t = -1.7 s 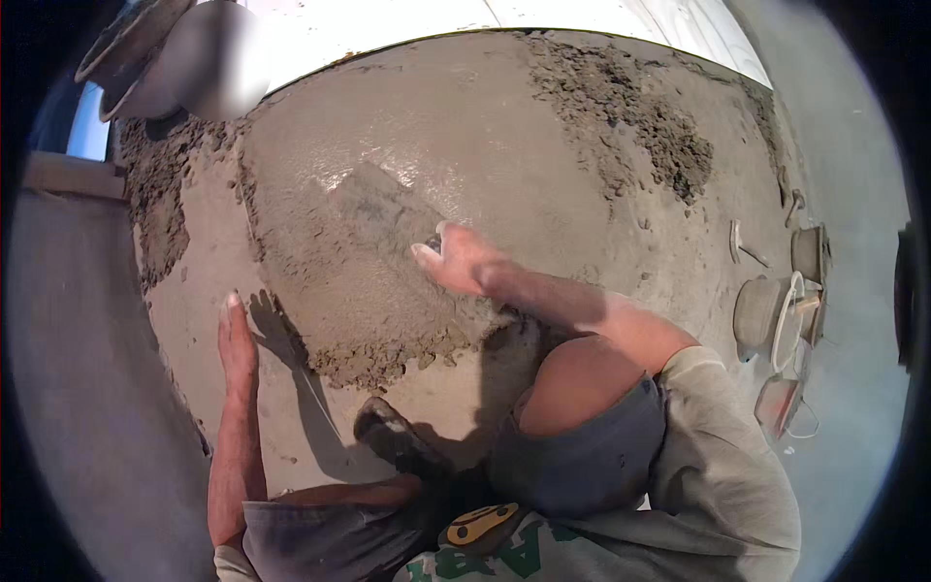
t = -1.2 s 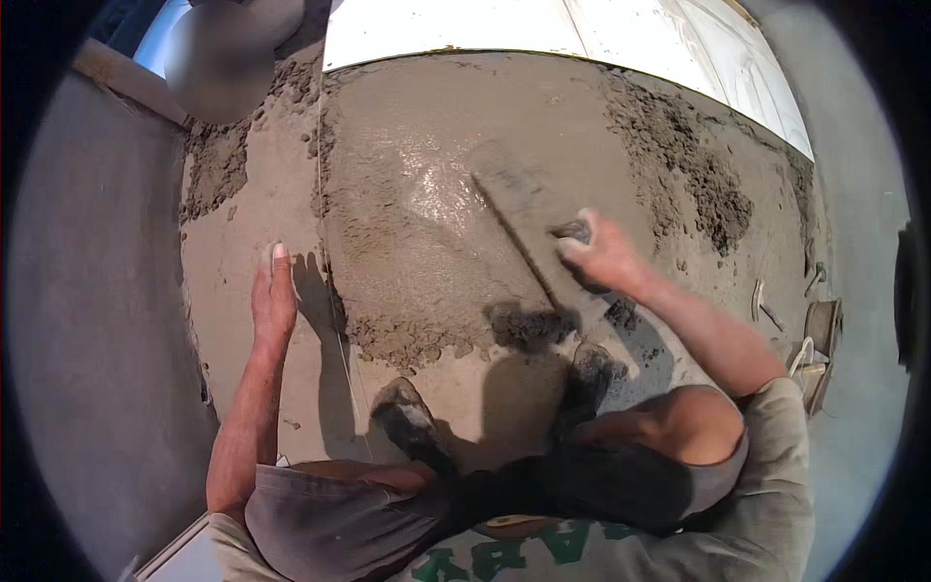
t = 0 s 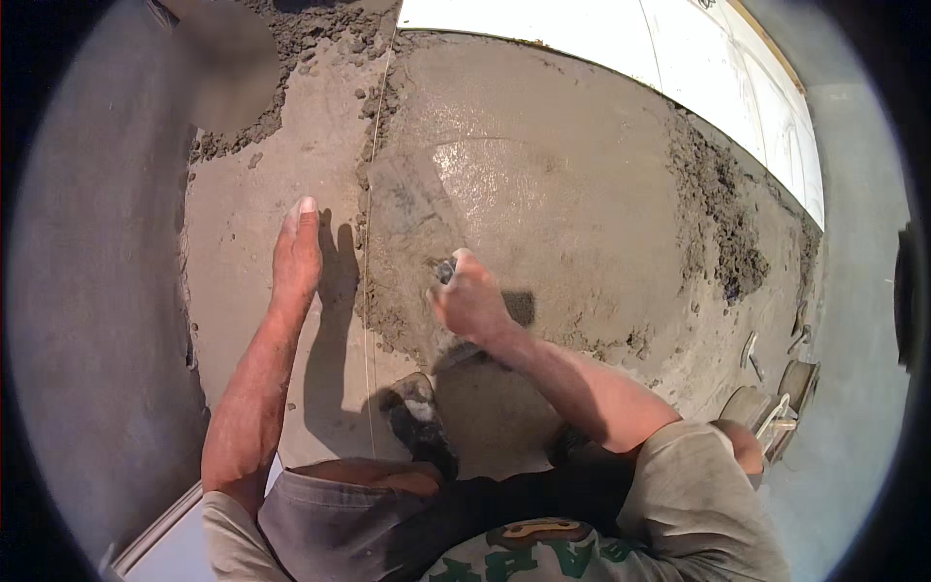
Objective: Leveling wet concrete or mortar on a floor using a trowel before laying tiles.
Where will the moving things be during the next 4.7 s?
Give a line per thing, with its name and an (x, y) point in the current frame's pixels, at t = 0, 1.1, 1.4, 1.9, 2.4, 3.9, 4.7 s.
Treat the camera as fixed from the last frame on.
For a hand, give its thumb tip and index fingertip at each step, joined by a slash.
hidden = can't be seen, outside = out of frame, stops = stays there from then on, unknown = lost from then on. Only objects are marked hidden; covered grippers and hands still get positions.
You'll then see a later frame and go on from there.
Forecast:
rectangular steel trowel: (429, 255) (466, 307) (483, 304) (519, 170) (471, 320) (664, 216) (643, 211)
left hand: (306, 202)/(305, 206) (310, 205)/(308, 205) (320, 206)/(315, 201) (334, 210)/(325, 206) (336, 212)/(327, 207) (327, 208)/(318, 199) (349, 204)/(336, 194)
right hand: (444, 283)/(454, 277) (502, 319)/(502, 299) (485, 317)/(504, 298) (528, 162)/(551, 176) (485, 334)/(493, 324) (672, 206)/(686, 222) (645, 206)/(660, 214)

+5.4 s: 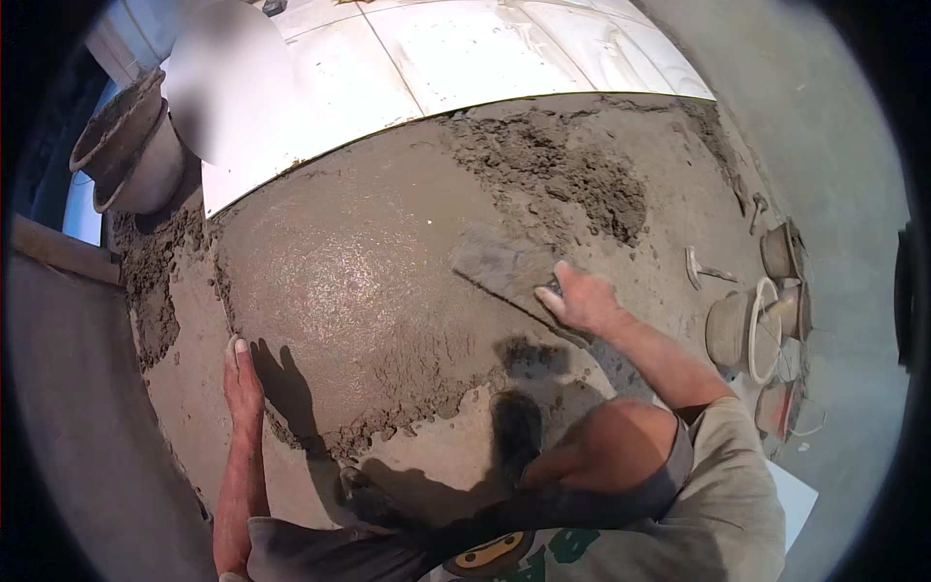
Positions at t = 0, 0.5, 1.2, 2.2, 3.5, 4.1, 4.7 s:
rectangular steel trowel: (535, 284) (530, 203) (510, 220) (587, 295) (590, 266) (402, 171) (387, 176)
left hand: (238, 345)/(236, 339) (239, 344)/(237, 340) (240, 346)/(236, 340) (242, 347)/(239, 341) (234, 353)/(229, 348) (210, 385)/(208, 386) (214, 367)/(195, 369)
right hand: (545, 287)/(569, 277) (537, 206)/(559, 199) (516, 217)/(539, 210) (589, 293)/(598, 293) (609, 283)/(625, 282) (424, 199)/(439, 181) (390, 216)/(418, 205)

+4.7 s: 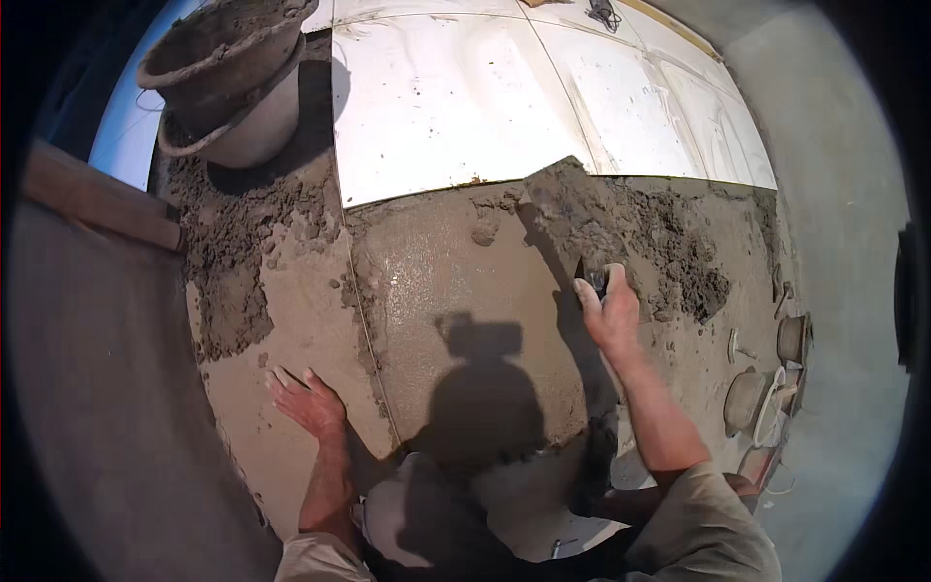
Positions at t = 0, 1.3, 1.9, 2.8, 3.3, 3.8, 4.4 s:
rectangular steel trowel: (582, 240) (497, 274) (536, 274) (567, 172) (524, 181) (555, 236) (522, 266)
right hand: (580, 282)/(604, 278) (496, 291)/(519, 299) (537, 289)/(562, 297) (528, 215)/(541, 206) (503, 228)/(519, 219) (553, 256)/(568, 263) (526, 261)/(541, 265)

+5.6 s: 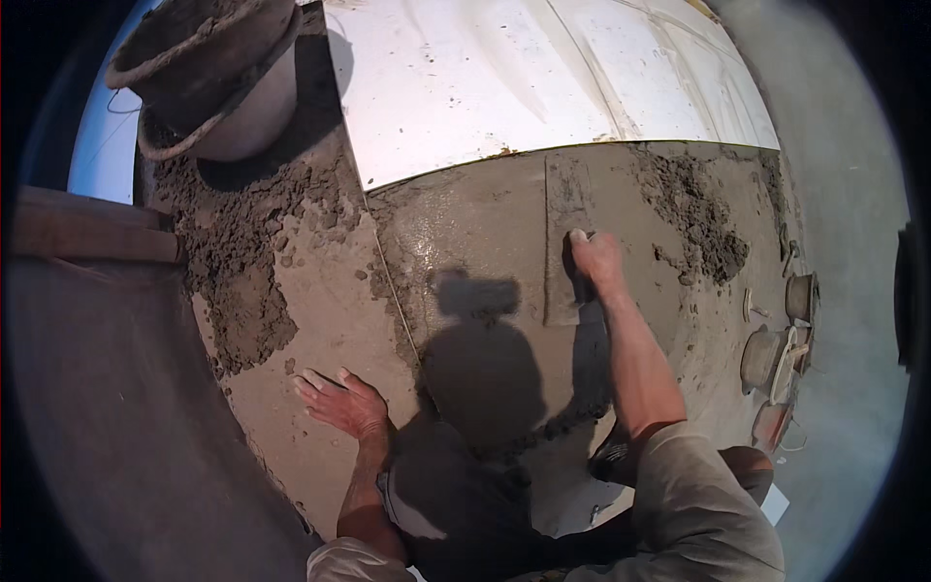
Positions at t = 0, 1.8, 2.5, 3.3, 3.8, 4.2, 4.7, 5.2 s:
rectangular steel trowel: (570, 239) (707, 338) (679, 281) (696, 331) (688, 359) (705, 331) (744, 309) (727, 299)
right hand: (567, 235)/(579, 246) (716, 338)/(717, 336) (682, 272)/(688, 278) (706, 331)/(700, 339) (671, 374)/(683, 375) (696, 354)/(706, 358) (723, 322)/(734, 328) (710, 306)/(718, 310)

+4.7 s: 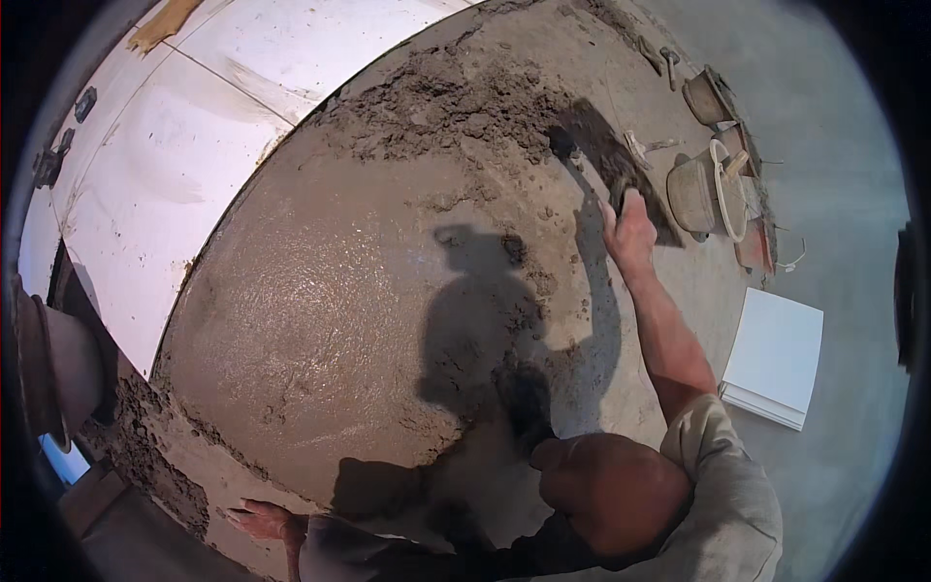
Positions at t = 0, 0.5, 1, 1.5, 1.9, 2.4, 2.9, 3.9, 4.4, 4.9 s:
rectangular steel trowel: (623, 172) (602, 168) (568, 279) (583, 210) (550, 231) (550, 260) (489, 259) (468, 258) (436, 303) (415, 297)
right hand: (602, 205)/(624, 202) (582, 191)/(600, 186) (551, 310)/(566, 302) (573, 238)/(589, 231) (541, 264)/(559, 258) (567, 247)/(572, 255) (499, 259)/(512, 261) (470, 259)/(488, 259) (446, 311)/(468, 293) (411, 296)/(432, 300)

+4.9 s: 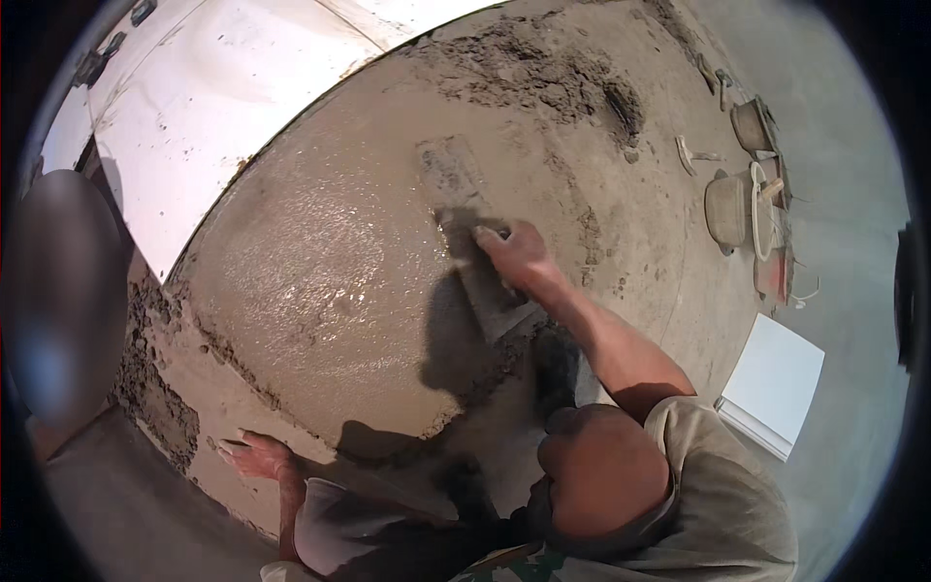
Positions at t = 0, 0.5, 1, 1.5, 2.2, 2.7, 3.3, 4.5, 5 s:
rectangular steel trowel: (477, 237) (542, 218) (458, 252) (313, 215) (312, 266) (270, 296) (268, 317) (298, 295) (299, 281)
left hand: (238, 431)/(218, 443) (242, 427)/(221, 439) (252, 427)/(228, 440) stops
right hand: (476, 233)/(491, 244) (556, 204)/(553, 226) (481, 235)/(476, 257) (312, 218)/(321, 239) (304, 265)/(330, 265) (269, 301)/(306, 290) (260, 314)/(291, 313) (293, 287)/(305, 256) (302, 278)/(309, 245)

